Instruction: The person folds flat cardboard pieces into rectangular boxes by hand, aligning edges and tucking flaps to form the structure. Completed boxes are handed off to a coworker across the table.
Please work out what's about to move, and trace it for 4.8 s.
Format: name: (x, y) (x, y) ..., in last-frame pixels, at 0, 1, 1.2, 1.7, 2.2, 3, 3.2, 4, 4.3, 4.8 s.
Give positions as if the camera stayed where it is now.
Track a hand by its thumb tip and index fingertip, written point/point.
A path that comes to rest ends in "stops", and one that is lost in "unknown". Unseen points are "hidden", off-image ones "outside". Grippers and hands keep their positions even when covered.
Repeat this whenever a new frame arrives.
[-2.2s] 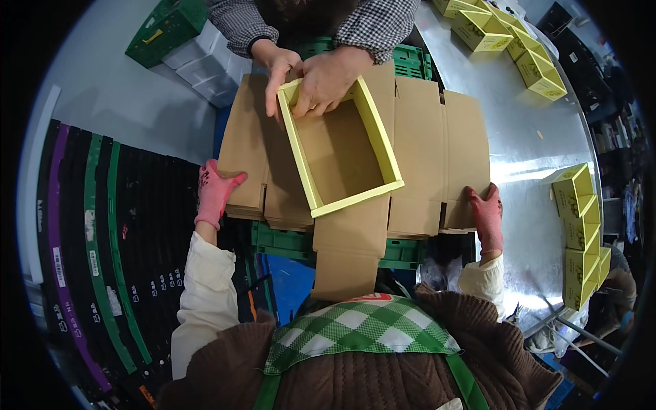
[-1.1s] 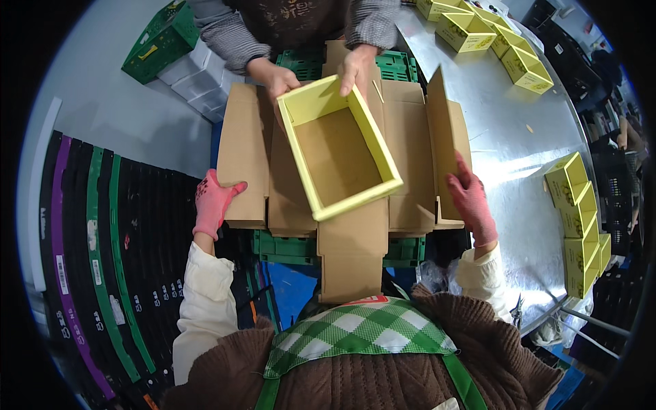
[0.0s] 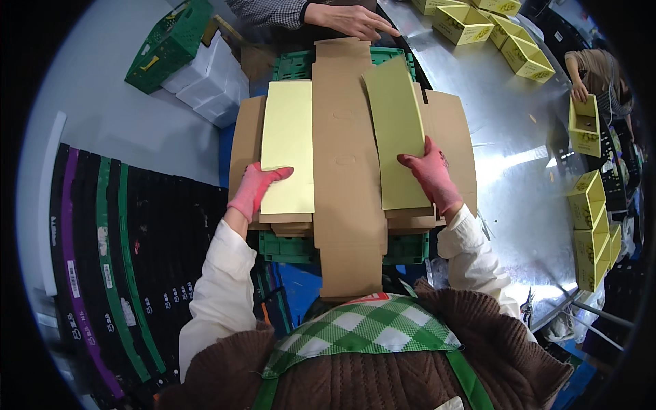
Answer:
yellow and brown cardboard box: (346, 149) (339, 130) (346, 117) (344, 116) (343, 116) (337, 109) (338, 113) (337, 154) (329, 159) (328, 157)
left hand: (291, 168)/(284, 164) (316, 183)/(311, 161) (349, 181)/(342, 152) (357, 177)/(332, 167) (350, 179)/(331, 164) (331, 145)/(311, 121) (337, 151)/(331, 141) (358, 237)/(368, 212) (359, 235)/(379, 209) (361, 234)/(377, 212)
right hand: (400, 156)/(412, 142) (382, 182)/(398, 167) (368, 166)/(384, 160) (414, 231)/(383, 225) (403, 249)/(375, 240) (361, 154)/(381, 107) (380, 161)/(372, 124) (372, 225)/(385, 171) (366, 212)/(376, 167) (371, 207)/(375, 159)

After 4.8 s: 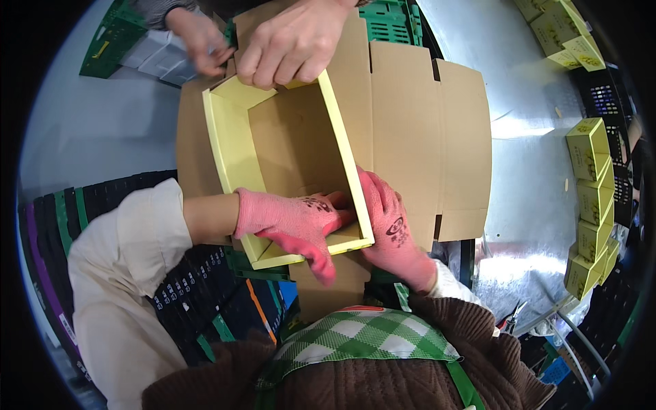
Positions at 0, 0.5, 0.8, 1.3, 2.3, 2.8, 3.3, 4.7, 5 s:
yellow and brown cardboard box: (289, 166) (306, 175) (331, 168) (344, 169) (292, 151) outside stops
left hand: (332, 280)/(356, 235) (255, 255)/(229, 219) (284, 244)/(283, 202) (295, 226)/(302, 190) (244, 192)/(237, 171) (181, 192)/(172, 172) (211, 182)/(187, 174) (204, 188)/(181, 180) (199, 190)/(178, 178)
right hand: (349, 229)/(357, 169) (308, 295)/(298, 235) (333, 291)/(311, 248) (339, 275)/(317, 242) (345, 158)/(348, 132) (462, 187)/(461, 170) (469, 188)/(479, 183) (471, 200)/(484, 178) (466, 203)/(483, 179)

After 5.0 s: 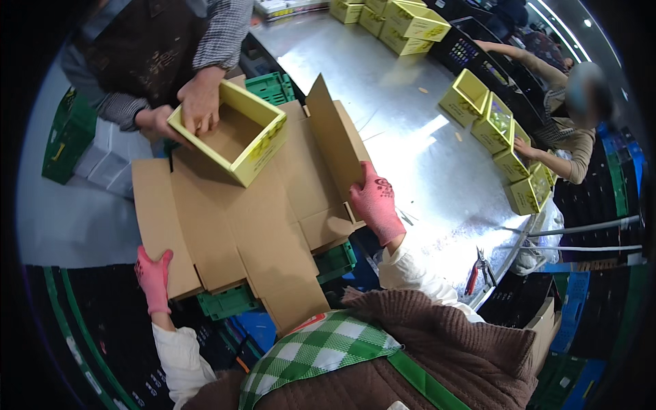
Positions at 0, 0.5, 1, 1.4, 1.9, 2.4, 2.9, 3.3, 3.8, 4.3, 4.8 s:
yellow and brown cardboard box: (258, 200) (258, 195) (254, 195) (243, 195) (236, 193) (229, 173) (227, 178) (225, 178) (220, 173) (222, 174) (227, 176)
left hand: (167, 252)/(149, 246) (179, 245)/(158, 234) (219, 242)/(183, 231) (195, 229)/(166, 215) (225, 277)/(225, 244) (248, 212)/(234, 195) (245, 235)/(229, 221) (246, 230)/(226, 226) (204, 223)/(202, 203) (228, 207)/(214, 193) (247, 230)/(230, 214)
right hand: (357, 184)/(362, 163) (304, 200)/(308, 170) (313, 199)/(339, 168) (293, 187)/(308, 161) (296, 212)/(271, 202) (262, 216)/(268, 198) (273, 205)/(255, 180) (322, 269)/(291, 268) (261, 190)/(255, 166) (272, 214)/(241, 183) (273, 212)/(254, 196)

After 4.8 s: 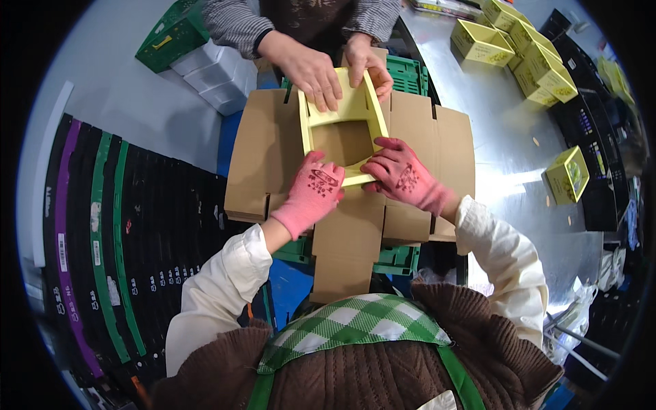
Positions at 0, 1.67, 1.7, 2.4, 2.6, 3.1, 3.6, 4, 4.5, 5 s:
yellow and brown cardboard box: (343, 131) (338, 144) (336, 143) (357, 157) (352, 149) (490, 34) stops
left hand: (339, 190)/(329, 168) (333, 197)/(332, 175) (318, 200)/(318, 178) (298, 181)/(300, 158) (299, 175)/(299, 153) (244, 183)/(261, 160) (268, 156)/(254, 144) (255, 169)/(236, 170) (318, 189)/(308, 168) (296, 181)/(271, 182)
right hand: (372, 185)/(364, 162) (346, 188)/(336, 146) (338, 199)/(329, 162) (352, 212)/(322, 209) (353, 215)/(324, 207) (469, 161)/(468, 146) (437, 151)/(442, 143) (462, 191)/(468, 197) (386, 195)/(400, 176) (422, 193)/(436, 190)

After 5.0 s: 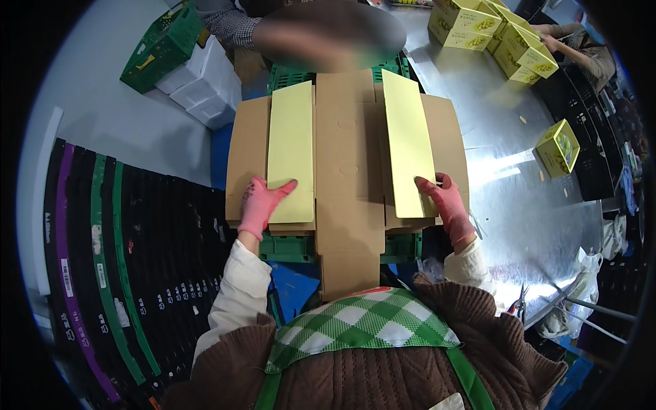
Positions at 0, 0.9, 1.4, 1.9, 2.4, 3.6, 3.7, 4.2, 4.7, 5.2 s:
yellow and brown cardboard box: (348, 159) (332, 143) (332, 140) (329, 129) (333, 127) (341, 105) (335, 112) (338, 105) (341, 101) (323, 111)
left hand: (292, 183)/(268, 186) (323, 182)/(318, 142) (318, 205)/(308, 192) (338, 184)/(321, 164) (336, 185)/(319, 167) (346, 157)/(332, 134) (362, 170)/(353, 132) (359, 200)/(370, 180) (350, 205)/(367, 198) (302, 187)/(280, 164)
right hand: (417, 179)/(430, 176) (372, 163)/(371, 133) (387, 194)/(382, 173) (369, 174)/(363, 149) (382, 228)/(363, 211) (379, 173)/(373, 160) (371, 179)/(365, 167) (364, 191)/(372, 135) (363, 185)/(364, 133) (347, 207)/(327, 175)

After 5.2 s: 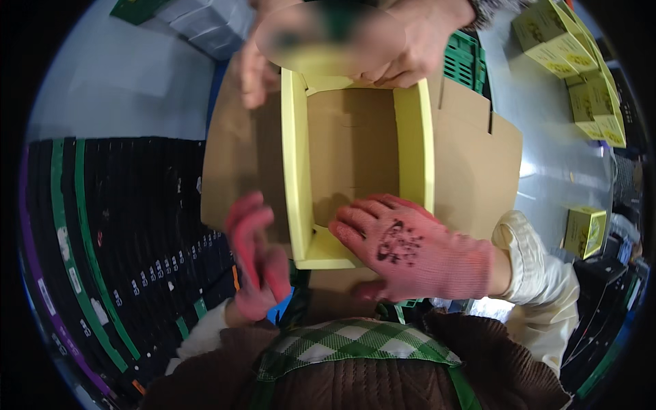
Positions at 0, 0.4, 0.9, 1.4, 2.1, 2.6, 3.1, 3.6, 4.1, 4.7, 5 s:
yellow and brown cardboard box: (357, 164) (362, 168) (354, 159) (627, 154) stops
yellow and brown cardboard box: (359, 164) (359, 164) (359, 164) (359, 164) (371, 168) (372, 163) (365, 158) (367, 188) (373, 155) (373, 133) (370, 142)
left hand: (296, 254)/(268, 204) (301, 231)/(306, 196) (301, 212)/(303, 176) (266, 194)/(221, 174) (211, 184)/(186, 179) (307, 201)/(262, 161) (285, 182)/(251, 138) (290, 293)/(336, 269) (342, 234)/(341, 197) (379, 224)/(348, 196) (379, 224)/(357, 193)
right hand: (353, 287)/(336, 224) (360, 285)/(328, 243) (369, 267)/(321, 236) (426, 253)/(477, 222) (488, 245)/(508, 240) (438, 229)/(467, 214) (433, 209)/(458, 190) (412, 278)/(399, 256) (410, 239)/(441, 223) (409, 289)/(380, 280) (405, 285)/(417, 256)

